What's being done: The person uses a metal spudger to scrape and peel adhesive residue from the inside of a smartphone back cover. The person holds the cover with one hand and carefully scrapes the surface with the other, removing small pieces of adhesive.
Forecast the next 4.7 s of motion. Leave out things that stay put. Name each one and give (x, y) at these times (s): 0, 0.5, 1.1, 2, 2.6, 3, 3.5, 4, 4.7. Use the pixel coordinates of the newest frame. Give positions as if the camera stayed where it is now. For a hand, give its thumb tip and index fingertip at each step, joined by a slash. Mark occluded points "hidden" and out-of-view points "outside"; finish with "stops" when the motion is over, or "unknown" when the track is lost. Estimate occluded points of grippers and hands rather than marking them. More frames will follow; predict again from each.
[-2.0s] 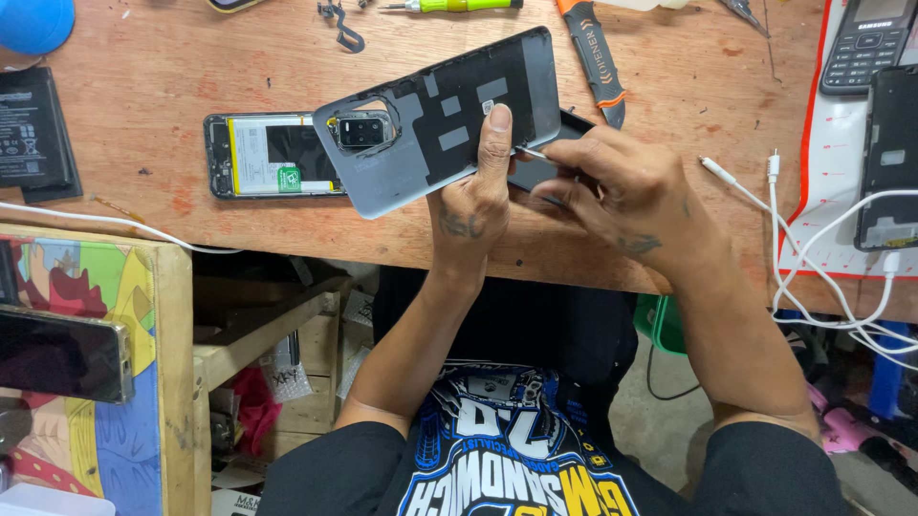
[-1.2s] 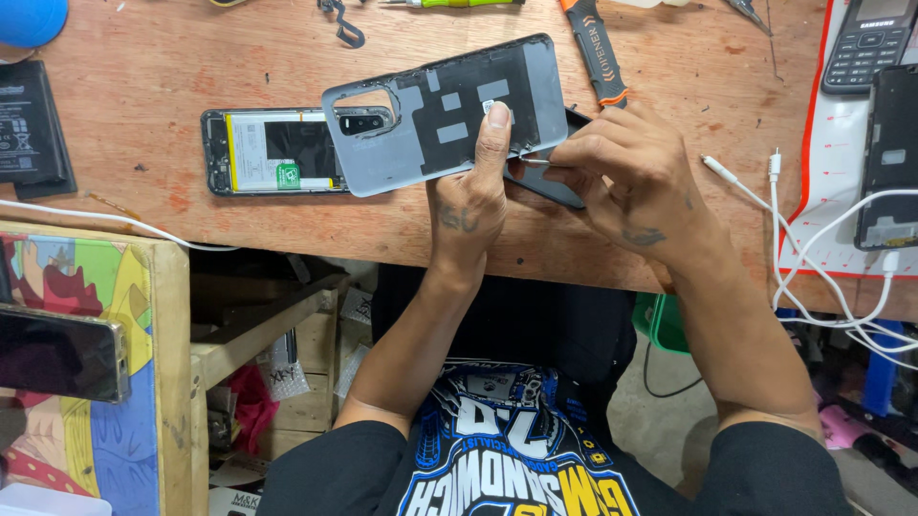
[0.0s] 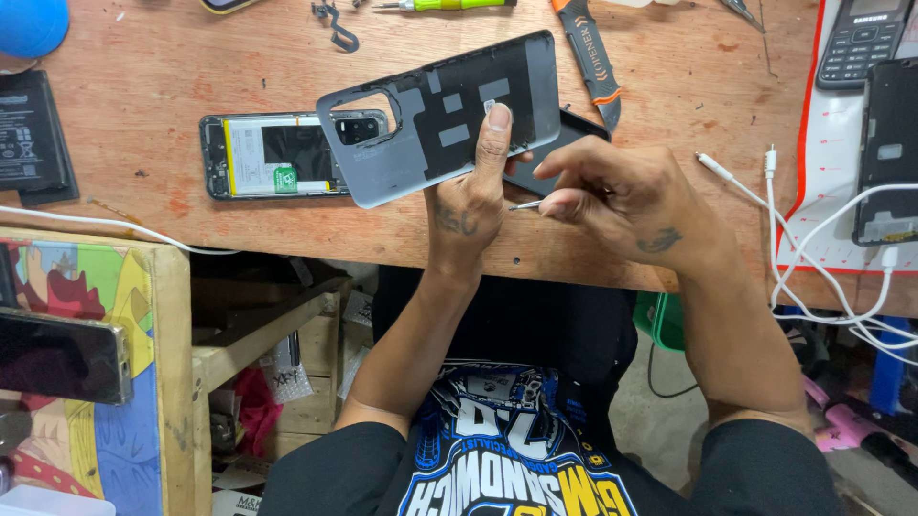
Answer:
grey smartphone back cover: (439, 119) (468, 116) (482, 118) (497, 70) (502, 71) (493, 78) (505, 74) (460, 96) (473, 97)
thin metal spudger: (556, 201) (620, 133) (612, 132) (625, 129) (629, 129) (620, 132) (637, 130) (584, 139) (565, 147)
left hand: (501, 115)/(520, 131) (545, 145)/(548, 128) (523, 147)/(538, 152) (463, 114)/(528, 138) (500, 122)/(531, 145) (508, 134)/(531, 154) (499, 115)/(519, 135) (485, 117)/(500, 112) (495, 123)/(509, 125)
right hand: (553, 203)/(550, 175) (573, 135)/(576, 133) (560, 144)/(567, 144) (581, 135)/(582, 101) (585, 128)/(595, 97) (576, 138)/(585, 107) (594, 127)/(597, 98) (552, 130)/(562, 119) (555, 151)/(554, 134)

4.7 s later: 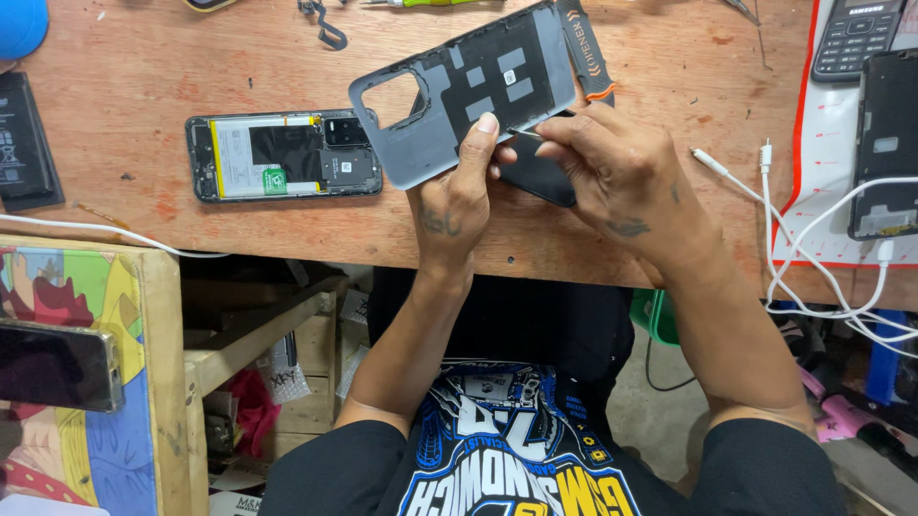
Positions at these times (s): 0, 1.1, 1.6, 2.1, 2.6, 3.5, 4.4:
grey smartphone back cover: (462, 95) (472, 94) (488, 90) (538, 88) (541, 78) (546, 74) (553, 79)
thin metal spudger: (556, 143) hidden (638, 257) hidden hidden hidden hidden
left hand: (485, 120)/(500, 122) (467, 116)/(481, 133) (478, 110)/(494, 127) (531, 136)/(534, 130) (512, 135)/(520, 113) (490, 130)/(497, 81) (529, 139)/(514, 156)
right hand: (547, 148)/(544, 131) (590, 265)/(572, 266) (625, 330)/(603, 300) (583, 132)/(597, 127) (580, 118)/(593, 122) (577, 126)/(599, 126) (576, 132)/(611, 144)

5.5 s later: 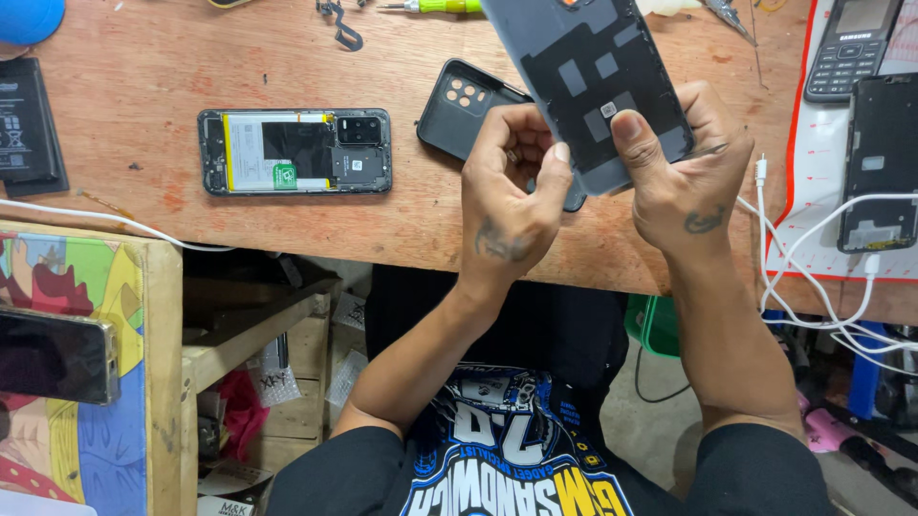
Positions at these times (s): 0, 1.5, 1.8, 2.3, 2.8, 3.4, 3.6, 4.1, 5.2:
grey smartphone back cover: (585, 72) (545, 64) (492, 39) (453, 58) (456, 59) (464, 51) (454, 52) (445, 56) (460, 48)
thin metal spudger: (706, 152) (647, 172) (626, 167) (589, 158) (567, 138) (569, 152) (574, 146) (571, 136) (575, 153)
left hand: (567, 137)/(561, 121) (553, 128)/(568, 131) (529, 112)/(543, 150) (509, 124)/(528, 137) (515, 127)/(525, 131) (517, 122)/(533, 144) (510, 124)/(528, 138) (503, 123)/(526, 135) (502, 121)/(525, 132)
right hand: (617, 117)/(635, 130) (600, 124)/(595, 115) (589, 136)/(605, 103) (563, 150)/(577, 121) (561, 150)/(544, 107) (554, 147)/(560, 119) (554, 151)/(562, 127) (558, 142)/(559, 126) (553, 164)/(557, 130)

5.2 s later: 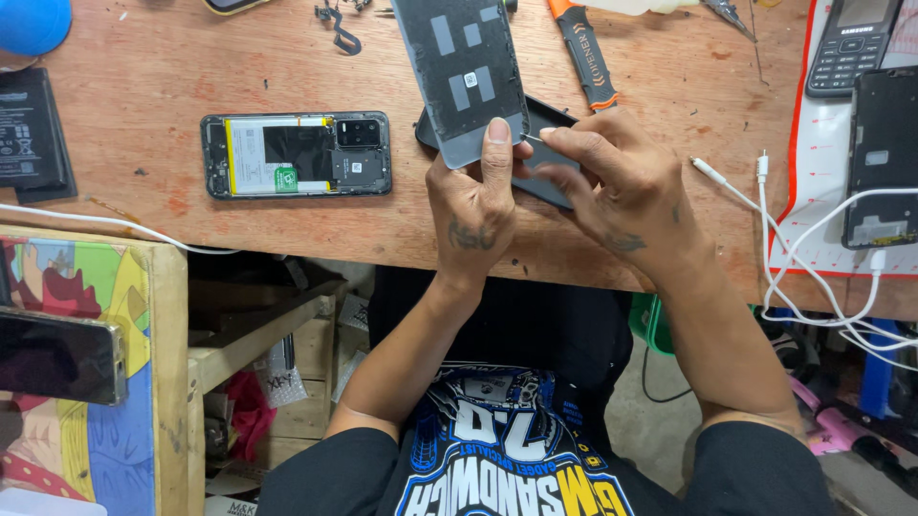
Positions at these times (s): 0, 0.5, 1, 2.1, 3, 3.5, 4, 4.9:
grey smartphone back cover: (458, 54) (470, 54) (493, 55) (529, 60) (526, 67) (533, 70) (529, 69) (520, 60)
thin metal spudger: (572, 156) (576, 161) (574, 161) (582, 170) (574, 156) (573, 159) (574, 155) (555, 239)
left hand: (499, 125)/(523, 135) (503, 126)/(525, 139) (503, 129)/(518, 148) (516, 134)/(526, 147) (514, 139)/(525, 155) (518, 144)/(528, 161) (516, 142)/(525, 158) (500, 128)/(515, 153)
right hand: (551, 167)/(553, 134) (540, 168)/(561, 133) (538, 168)/(556, 140) (546, 178)/(565, 153) (559, 160)/(560, 141) (577, 169)/(563, 149) (560, 156)/(563, 144) (581, 244)/(541, 247)

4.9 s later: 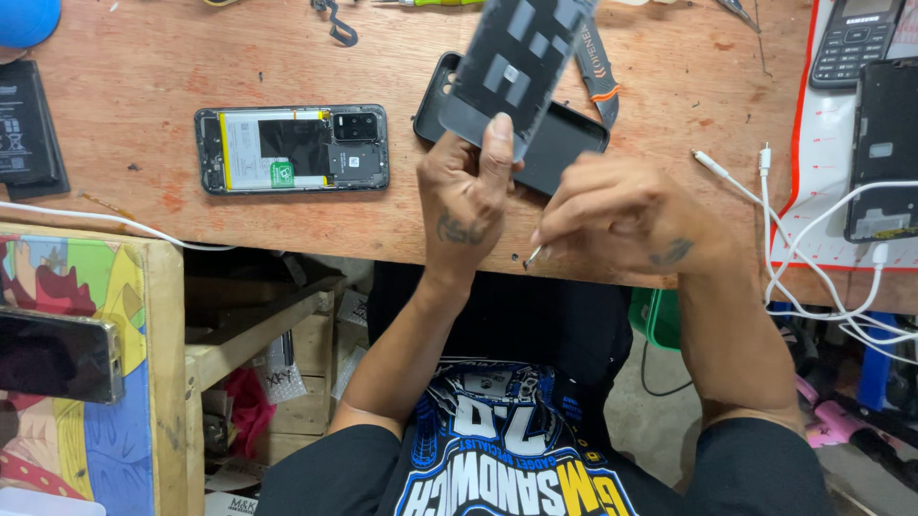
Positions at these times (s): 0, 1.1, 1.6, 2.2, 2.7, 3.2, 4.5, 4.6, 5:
grey smartphone back cover: (522, 50) (534, 57) (527, 56) (529, 58) (526, 55) (492, 83) (532, 116) (536, 120) (538, 120)
thin metal spudger: (556, 234) (587, 158) (583, 152) (595, 159) (587, 156) (587, 155) (690, 118) (697, 109) (685, 125)
left hand: (501, 120)/(517, 146) (525, 132)/(532, 150) (521, 131)/(523, 149) (520, 131)/(522, 152) (531, 136)/(533, 153) (533, 145)/(535, 159) (517, 191)/(527, 179) (515, 197)/(529, 175) (523, 238)/(535, 183)
right hand: (583, 239)/(542, 241) (553, 160)/(576, 150) (549, 155)/(568, 142) (550, 156)/(581, 147) (555, 149)/(560, 141) (555, 153)/(570, 142) (645, 95)/(647, 84) stops

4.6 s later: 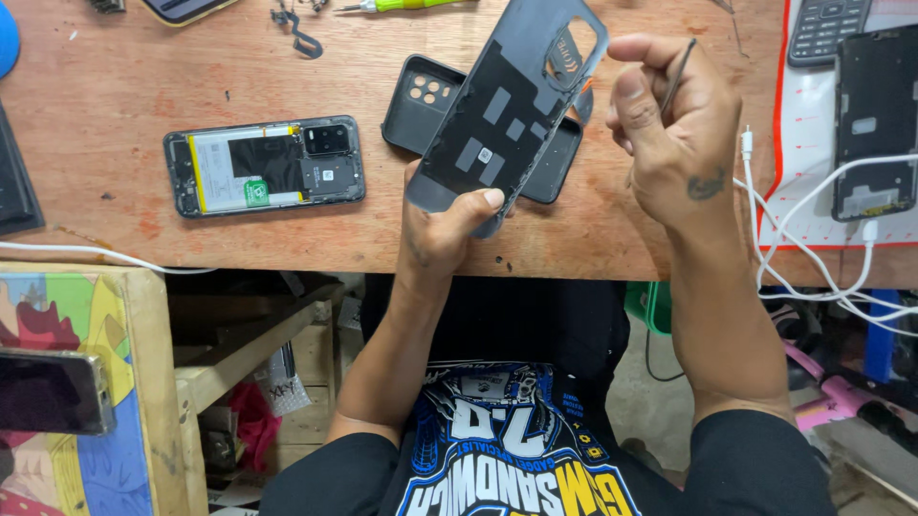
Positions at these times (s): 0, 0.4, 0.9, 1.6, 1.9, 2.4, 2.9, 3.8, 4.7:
grey smartphone back cover: (506, 116) (509, 116) (448, 155) (430, 149) (426, 151) (419, 155) (413, 150) (406, 131) (415, 130)
thin metal spudger: (670, 93) (660, 110) (607, 127) (579, 140) (570, 134) (554, 130) (547, 133) (544, 153) (571, 141)
left hand: (491, 196)/(505, 172) (500, 238)/(512, 180) (504, 149)/(463, 66) (478, 135)/(465, 73) (471, 138)/(468, 78) (465, 146)/(463, 83) (456, 146)/(464, 78) (444, 147)/(460, 90) (453, 142)/(467, 93)
right hand: (621, 73)/(617, 62) (616, 74)/(619, 66) (540, 127)/(546, 109) (553, 135)/(550, 116) (550, 141)/(542, 108) (556, 142)/(537, 118) (557, 146)/(527, 114) (541, 162)/(535, 144) (565, 143)/(583, 127)

